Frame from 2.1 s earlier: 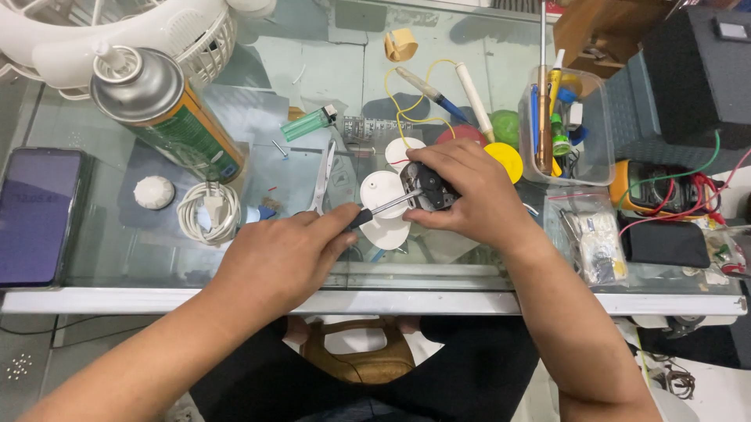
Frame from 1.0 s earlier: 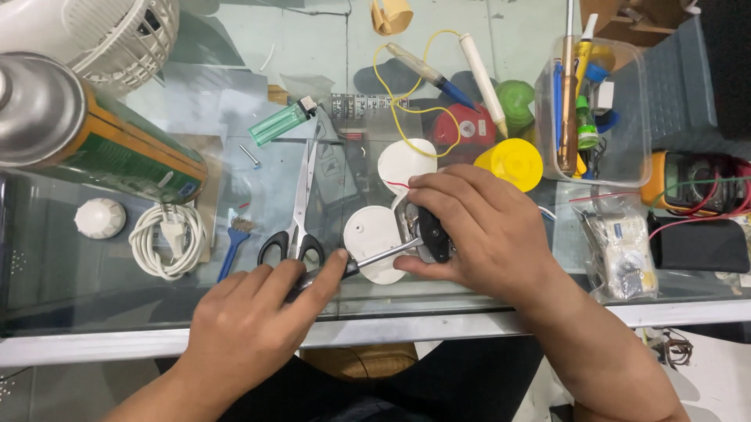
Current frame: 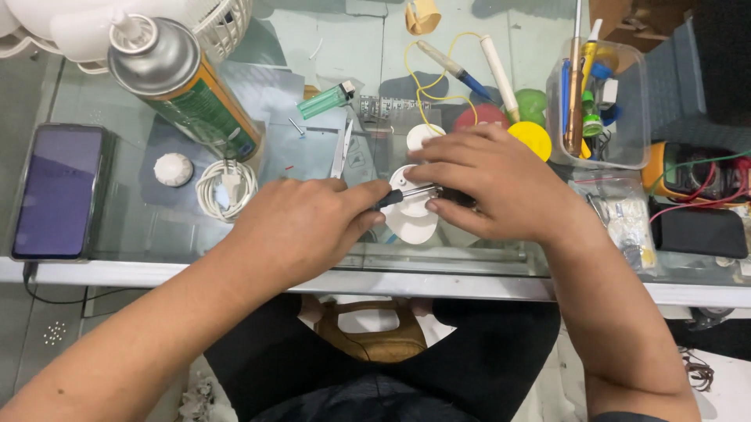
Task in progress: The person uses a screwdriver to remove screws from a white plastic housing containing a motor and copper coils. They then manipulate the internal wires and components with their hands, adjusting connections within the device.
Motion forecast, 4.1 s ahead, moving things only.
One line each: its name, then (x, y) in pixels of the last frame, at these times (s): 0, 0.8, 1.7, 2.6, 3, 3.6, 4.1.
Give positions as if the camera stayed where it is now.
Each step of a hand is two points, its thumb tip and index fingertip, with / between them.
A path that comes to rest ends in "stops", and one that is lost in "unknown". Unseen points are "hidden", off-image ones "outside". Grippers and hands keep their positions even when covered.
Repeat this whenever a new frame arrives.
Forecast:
screwdriver with translucent gray handle: (378, 203) (392, 189) (464, 68) (369, 241) (385, 241) stops
fan motor with white housing and blades: (437, 193) (445, 190) (482, 175) (474, 211) (462, 199) (455, 199) (455, 200)
left hand: (378, 219)/(382, 184) (399, 204)/(381, 191) (456, 206)/(358, 80) (336, 270)/(337, 242) (349, 272)/(389, 228) (375, 265)/(381, 226) (375, 265)/(379, 228)
right hand: (432, 204)/(410, 176) (428, 189)/(441, 182) (500, 135)/(459, 152) (584, 214)/(511, 181) (477, 242)/(506, 192) (472, 231)/(500, 204) (461, 245)/(494, 220)

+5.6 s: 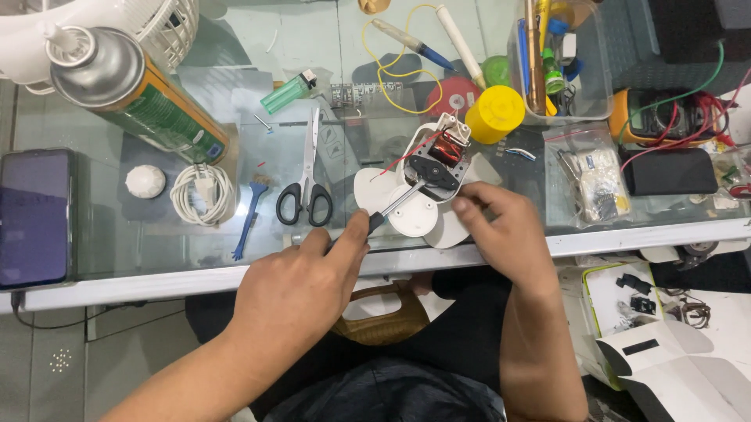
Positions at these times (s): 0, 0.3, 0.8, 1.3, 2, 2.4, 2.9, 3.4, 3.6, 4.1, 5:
screwdriver with translucent gray handle: (365, 230) (343, 232) (347, 221) (349, 219) (362, 213) (344, 204) (355, 198) (355, 201) (356, 202) (358, 199) (364, 196)
left hand: (361, 251)/(361, 215) (339, 253)/(340, 215) (335, 241)/(352, 203) (336, 237)/(354, 197) (354, 223)/(373, 195) (334, 219)/(351, 185) (340, 218)/(357, 181) (334, 219)/(358, 183) (333, 222)/(356, 183) (342, 216)/(359, 181) (341, 215)/(365, 175)
right hand: (457, 201)/(460, 208) (447, 205)/(464, 204) (452, 200)/(465, 206) (451, 201)/(465, 208) (452, 197)/(468, 209) (452, 197)/(465, 202) (454, 196)/(469, 207) (439, 210)/(463, 205) (447, 197)/(468, 214) (441, 194)/(467, 225) (472, 188)/(480, 159)

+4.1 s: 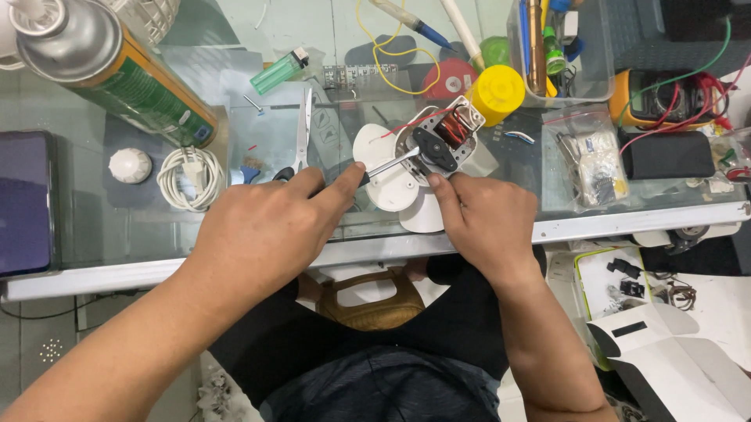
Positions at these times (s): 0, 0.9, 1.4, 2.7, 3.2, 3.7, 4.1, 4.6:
screwdriver with translucent gray handle: (352, 184) (358, 180) (354, 180) (353, 179) (357, 175) (348, 177) (344, 172) (330, 179)
left hand: (335, 202)/(353, 165) (334, 201)/(359, 159) (333, 197)/(357, 156) (312, 206)/(355, 156) (317, 197)/(358, 155) (349, 198)/(343, 131) (349, 184)/(340, 136) (421, 239)/(356, 190)
right hand: (437, 178)/(463, 210) (469, 171)/(477, 142) (455, 201)/(396, 119) (433, 182)/(405, 127) (403, 164)/(404, 154) (378, 186)/(380, 166) (361, 185)/(363, 176) (361, 181)/(359, 172)

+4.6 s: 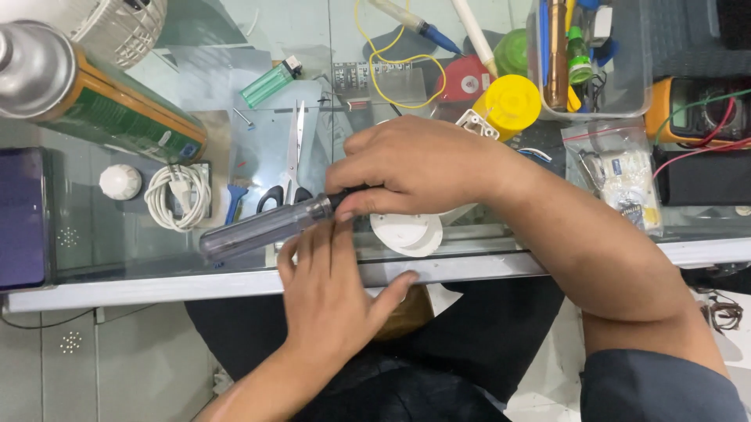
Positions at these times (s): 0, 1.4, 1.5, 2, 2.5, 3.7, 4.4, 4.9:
screwdriver with translucent gray handle: (311, 211) (322, 198) (324, 196) (319, 216) (318, 212) (327, 209) (336, 226) (337, 220)
fan motor with white housing and blades: (428, 188) (444, 184) (443, 183) (448, 191) (442, 196) (441, 204) (431, 192) (431, 190)
black-handled scissors: (291, 176) (264, 157) (257, 146) (256, 166) stops
left hand: (413, 273)/(345, 218) (336, 153)/(327, 173) (331, 143)/(329, 162) (347, 121)/(348, 125) (363, 206)/(361, 174) (325, 229)/(344, 189) (314, 244)/(347, 202) (316, 239)/(349, 197)
right hand: (343, 216)/(345, 201) (348, 204)/(369, 195) (351, 200)/(373, 196) (347, 221)/(359, 216) (346, 219)/(351, 211) (358, 214)/(366, 208) (462, 211)/(470, 171) (454, 205)/(455, 169)

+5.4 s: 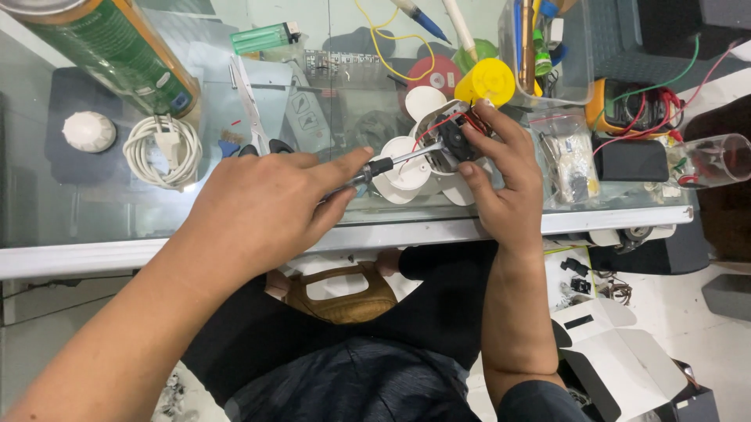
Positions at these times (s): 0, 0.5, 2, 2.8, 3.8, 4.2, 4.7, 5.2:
screwdriver with translucent gray handle: (361, 175) (368, 169) (371, 159) (376, 146) (335, 165) (343, 192) (358, 226) (371, 235)
fan motor with white housing and blades: (442, 147) (446, 145) (448, 140) (457, 138) (452, 137) (460, 137) (484, 162) (480, 161)
left hand: (347, 195)/(365, 151) (351, 190)/(368, 144) (354, 185)/(367, 134) (357, 174)/(371, 123) (317, 182)/(329, 149) (332, 218)/(333, 198) (347, 246)/(346, 223) (353, 257)/(353, 225)
right hand: (463, 161)/(466, 128) (452, 194)/(475, 154) (455, 190)/(477, 179) (467, 171)/(516, 82) (448, 163)/(463, 92) (473, 155)/(470, 93) (512, 187)/(479, 117) (502, 187)/(479, 117)

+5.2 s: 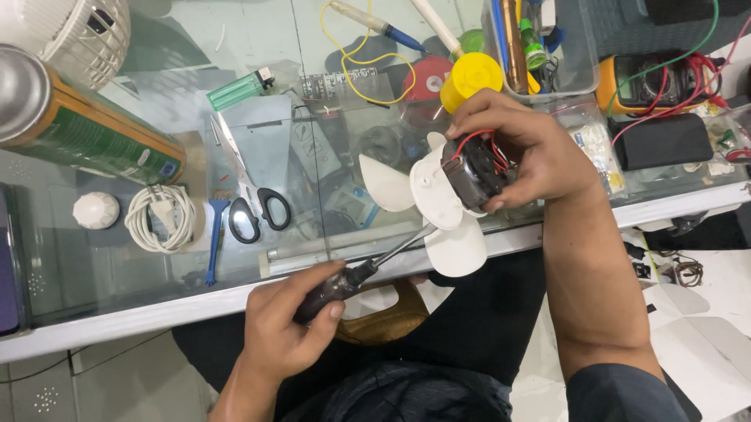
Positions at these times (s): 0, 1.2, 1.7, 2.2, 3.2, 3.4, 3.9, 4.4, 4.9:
screwdriver with translucent gray handle: (354, 277) (375, 225) (378, 218) (379, 212) (474, 51) (418, 155) (346, 235) (377, 146) (366, 126)
fan motor with white housing and blades: (460, 183) (448, 158) (450, 159) (448, 161) (468, 178) (447, 223) (433, 265) (424, 226) (577, 249)
left hand: (337, 304)/(336, 268) (363, 250)/(362, 212) (368, 241)/(371, 200) (373, 230)/(379, 195) (417, 258)/(379, 192) (424, 250)/(400, 209) (404, 290)/(402, 260) (402, 235)/(387, 259) (351, 144)/(356, 124)
right hand: (487, 209)/(453, 136) (450, 188)/(445, 120) (448, 190)/(445, 124) (447, 190)/(442, 122) (504, 168)/(456, 122) (477, 229)/(451, 161) (470, 323)/(428, 215) (466, 262)/(418, 186) (652, 291)/(570, 206)

